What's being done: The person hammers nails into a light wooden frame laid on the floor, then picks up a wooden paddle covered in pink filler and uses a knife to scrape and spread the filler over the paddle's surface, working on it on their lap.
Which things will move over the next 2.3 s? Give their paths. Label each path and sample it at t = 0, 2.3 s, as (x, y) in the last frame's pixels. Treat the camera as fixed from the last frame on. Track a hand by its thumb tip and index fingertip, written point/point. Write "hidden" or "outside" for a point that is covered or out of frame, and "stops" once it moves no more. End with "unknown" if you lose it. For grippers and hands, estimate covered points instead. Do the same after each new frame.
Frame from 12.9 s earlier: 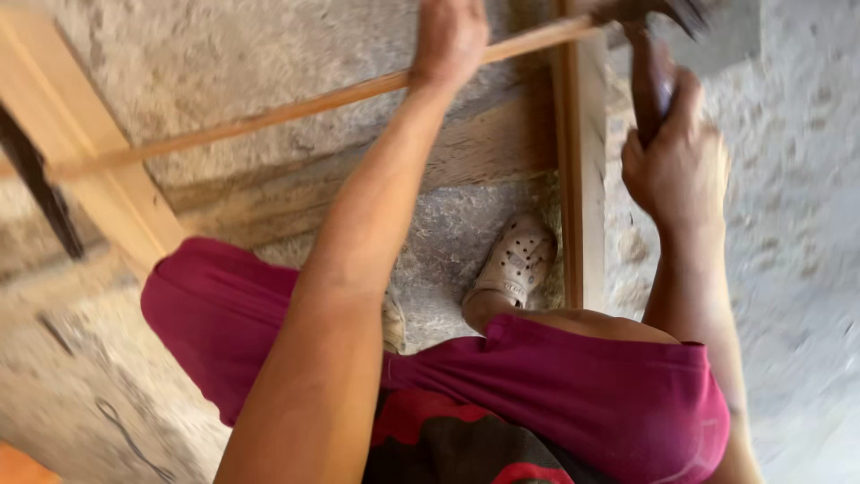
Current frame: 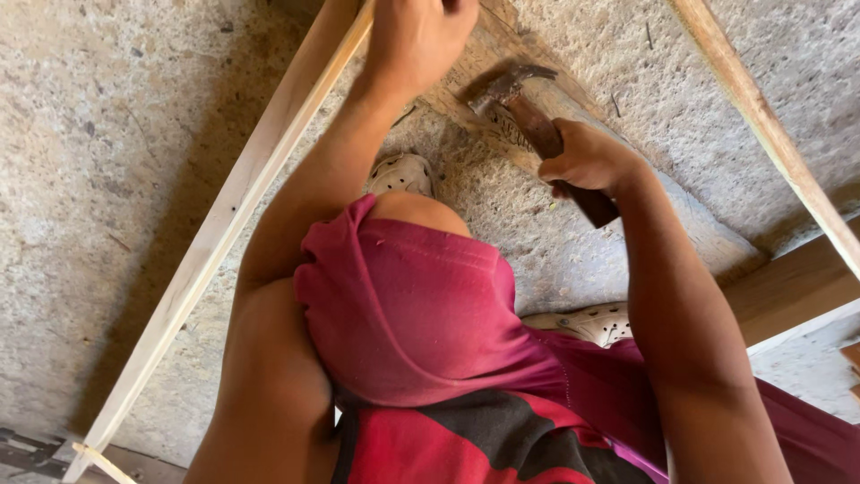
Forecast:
claw hammer with dark handle: (537, 129) (515, 68)
right hand: (544, 173)/(544, 151) (545, 102)/(541, 32)

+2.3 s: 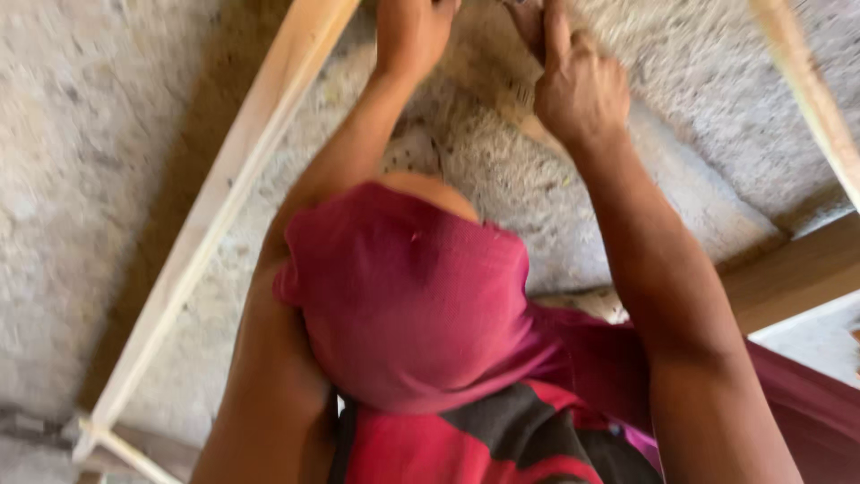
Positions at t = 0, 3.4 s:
right hand: (564, 66)/outside outside

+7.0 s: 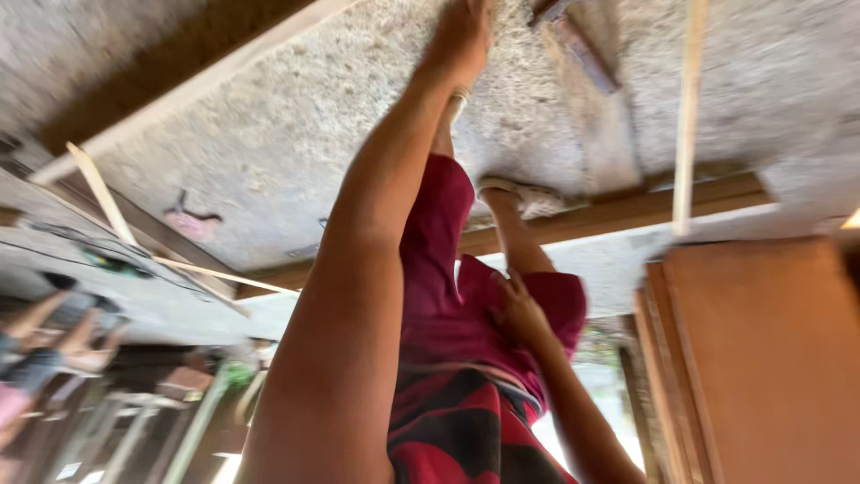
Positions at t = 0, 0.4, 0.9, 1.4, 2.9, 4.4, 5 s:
left hand: (495, 61)/(507, 8) (385, 188)/(368, 161) (409, 357)/(407, 341) (413, 363)/(422, 357) outside (243, 373)/(258, 367) (295, 324)/(309, 317)
right hand: (493, 304)/(497, 270) (603, 315)/(603, 304) (710, 303)/(720, 291) (422, 273)/(430, 263) outside (68, 339)/(74, 329) (103, 308)/(104, 294)

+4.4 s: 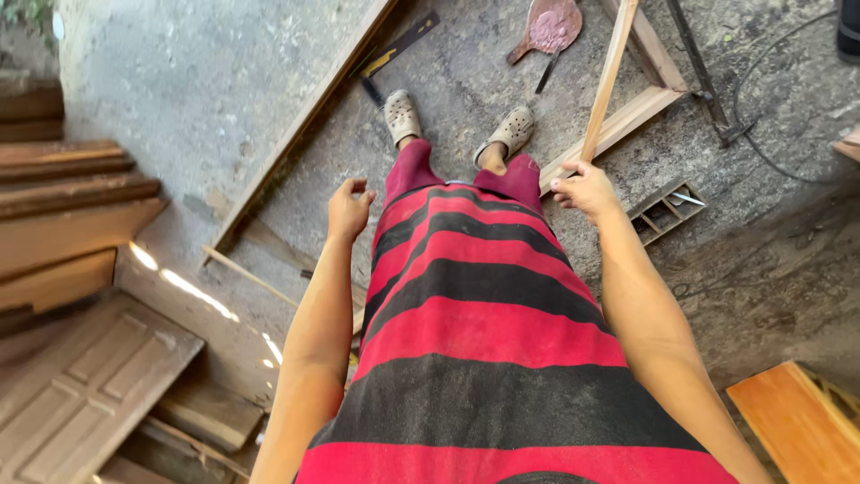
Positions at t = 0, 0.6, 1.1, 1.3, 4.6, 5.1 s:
left hand: (372, 191)/(364, 179) (358, 199)/(353, 187) (323, 177)/(330, 184) (369, 127)/(359, 126) outside outside
right hand: (551, 183)/(555, 173) (499, 225)/(515, 205) (499, 169)/(504, 166) (461, 96)/(465, 92) unknown

